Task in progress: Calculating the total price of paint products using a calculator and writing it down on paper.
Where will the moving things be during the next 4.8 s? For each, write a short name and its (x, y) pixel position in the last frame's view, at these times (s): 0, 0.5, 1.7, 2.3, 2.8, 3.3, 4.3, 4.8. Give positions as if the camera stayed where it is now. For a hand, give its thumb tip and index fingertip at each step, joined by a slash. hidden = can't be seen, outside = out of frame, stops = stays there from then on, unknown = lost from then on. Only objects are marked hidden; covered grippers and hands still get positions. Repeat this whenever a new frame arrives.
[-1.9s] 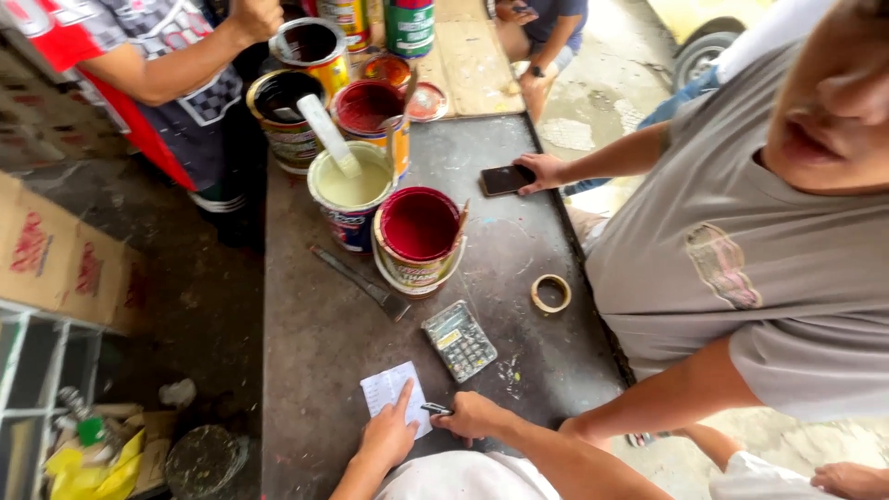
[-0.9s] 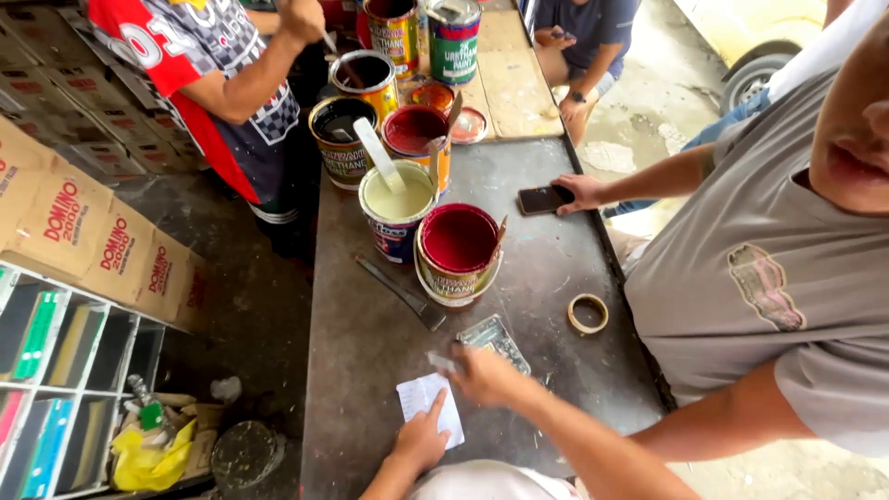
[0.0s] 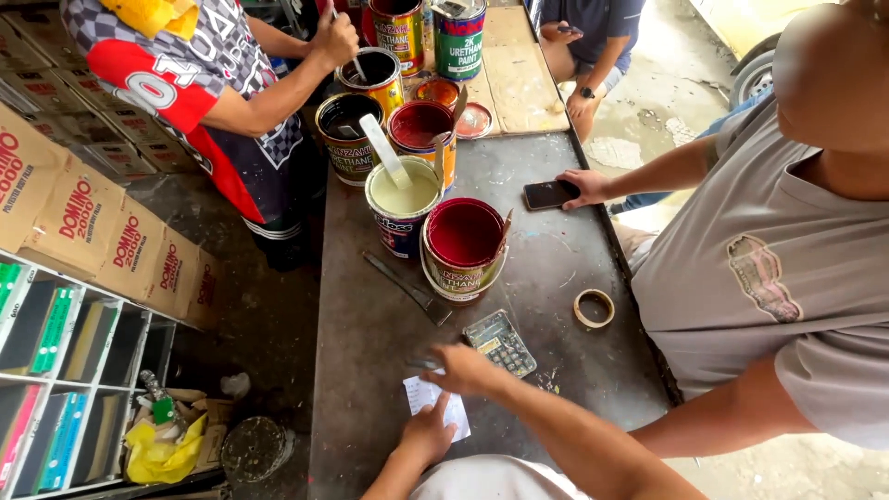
black pen: (426, 365) (457, 407) (459, 416) (457, 420) stops
left hand: (454, 424)/(446, 388) (453, 425)/(447, 383) (452, 423)/(449, 380) (449, 424)/(444, 383) (556, 447)/(564, 429) (621, 484)/(634, 474) unknown
right hand: (420, 374)/(431, 354) (457, 416)/(454, 385) (459, 423)/(454, 388) (461, 426)/(448, 400) (457, 431)/(461, 413) (460, 431)/(452, 404) (455, 429)/(451, 398) (461, 429)/(460, 412)

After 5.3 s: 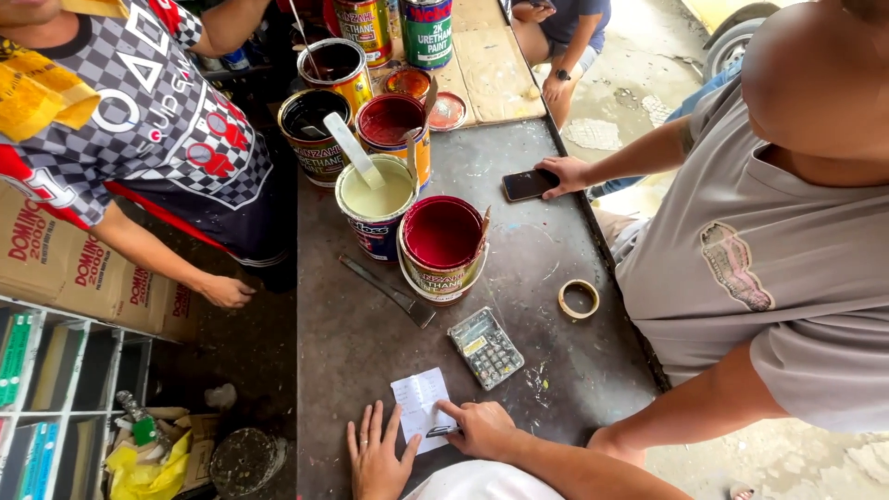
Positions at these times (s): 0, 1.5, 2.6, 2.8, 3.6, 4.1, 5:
black pen: (442, 431) (442, 429) (443, 431) (444, 430) (444, 429) (425, 353) (457, 400)
right hand: (448, 438)/(439, 407) (450, 436)/(440, 407) (447, 438)/(439, 406) (447, 437)/(439, 405) (447, 437)/(440, 405) (410, 369)/(421, 326) (446, 412)/(451, 417)

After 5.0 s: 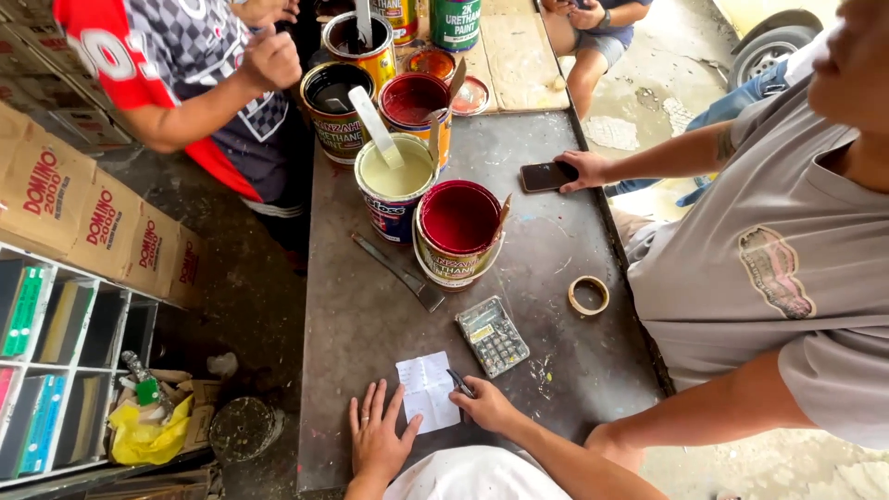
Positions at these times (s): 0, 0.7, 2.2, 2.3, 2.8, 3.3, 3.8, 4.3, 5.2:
black pen: (461, 383) (458, 386) (477, 425) (480, 424) (485, 418) (531, 354) (510, 363) (529, 386) (525, 378)
left hand: (418, 417)/(402, 386) (418, 415)/(406, 385) (439, 430)/(418, 385) (441, 433)/(417, 385) (437, 422)/(416, 382) stops
right hand: (450, 395)/(454, 400) (450, 393)/(462, 400) (453, 421)/(446, 400) (457, 423)/(451, 399) (469, 423)/(465, 399) (508, 354)/(519, 335) (492, 352)/(491, 341) (504, 390)/(520, 358) (500, 384)/(517, 354)

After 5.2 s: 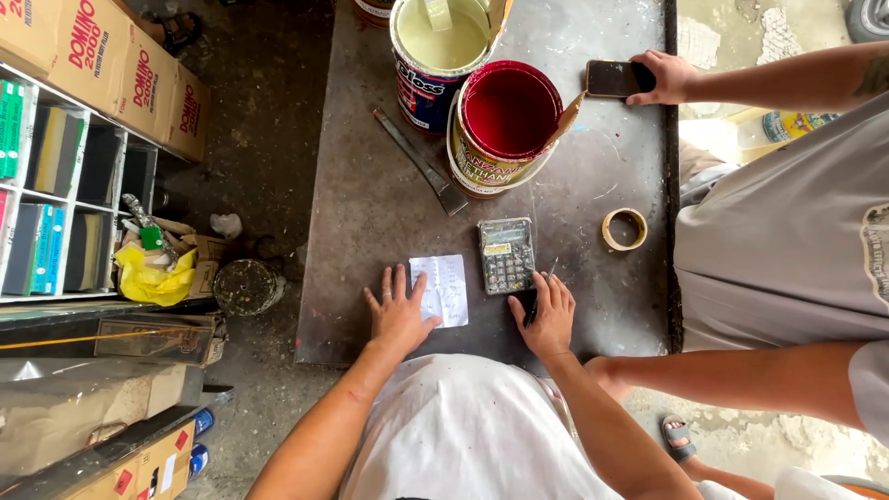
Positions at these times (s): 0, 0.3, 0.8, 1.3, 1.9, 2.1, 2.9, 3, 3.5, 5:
black pen: (538, 299) (538, 295) (536, 291) (540, 286) (548, 295) (538, 305) (503, 305) stops
left hand: (440, 320)/(423, 277) (440, 320)/(423, 277) (440, 322)/(422, 278) (442, 322)/(422, 277) (451, 325)/(432, 277) (452, 326)/(434, 277) (452, 328)/(433, 280) (452, 329)/(432, 280) (453, 328)/(434, 278) (451, 319)/(444, 279)
right hand: (510, 300)/(535, 274) (509, 294)/(538, 268) (508, 287)/(538, 262) (509, 288)/(539, 262) (539, 282)/(539, 271) (526, 286)/(518, 282) (489, 306)/(495, 300) stops

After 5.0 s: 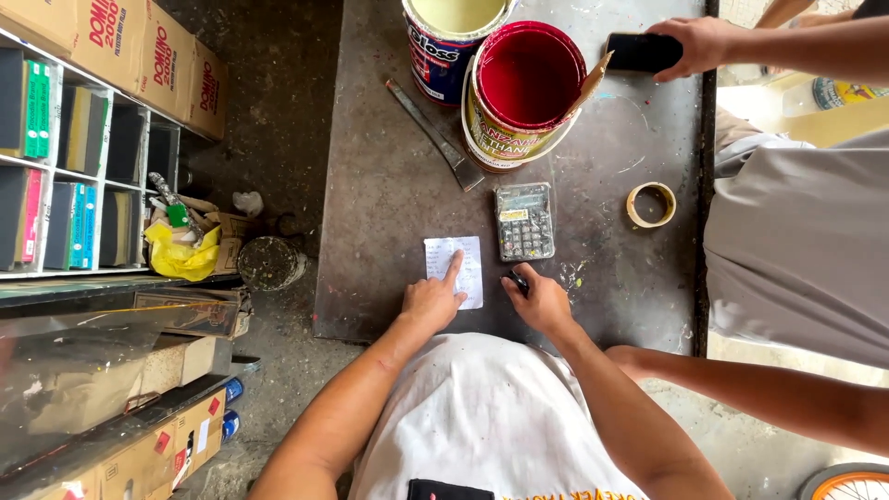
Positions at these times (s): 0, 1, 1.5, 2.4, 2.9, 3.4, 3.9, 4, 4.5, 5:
black pen: (518, 281) (518, 285) (525, 288) (514, 285) (517, 250) (517, 274) (519, 277) (521, 277) (531, 270) (529, 269)
paint-stained calculator: (525, 222) (525, 222) (525, 222) (525, 222) (523, 222) (512, 246) stops
right hand: (505, 283)/(513, 278) (513, 281)/(515, 260) (526, 282)/(518, 259) (503, 286)/(509, 251) (491, 258)/(535, 211) (488, 285)/(529, 236) (498, 291)/(530, 245) (500, 291)/(530, 245) (505, 280)/(546, 239) (500, 291)/(543, 238)

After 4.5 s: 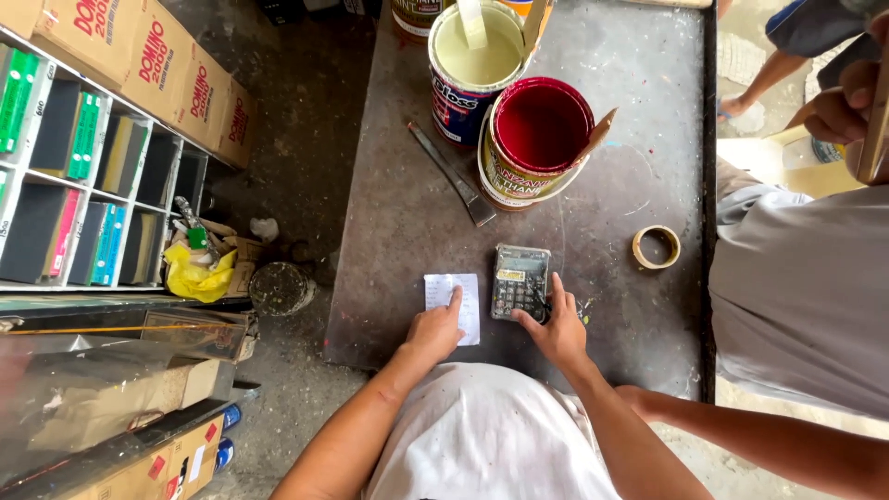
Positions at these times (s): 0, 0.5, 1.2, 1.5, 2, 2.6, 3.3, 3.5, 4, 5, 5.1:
black pen: (539, 304) (538, 303) (551, 305) (527, 324) (504, 322) (531, 321) (515, 340) (513, 336) (539, 325) (525, 345) (525, 346)
right hand: (514, 312)/(554, 274) (509, 323)/(551, 273) (540, 300)/(548, 284) (517, 324)/(521, 292) (489, 330)/(504, 294) (504, 331)/(531, 290) (490, 348)/(508, 306) (492, 345)/(510, 305) (512, 329)/(540, 290) (504, 350)/(524, 310) (504, 350)/(524, 309)

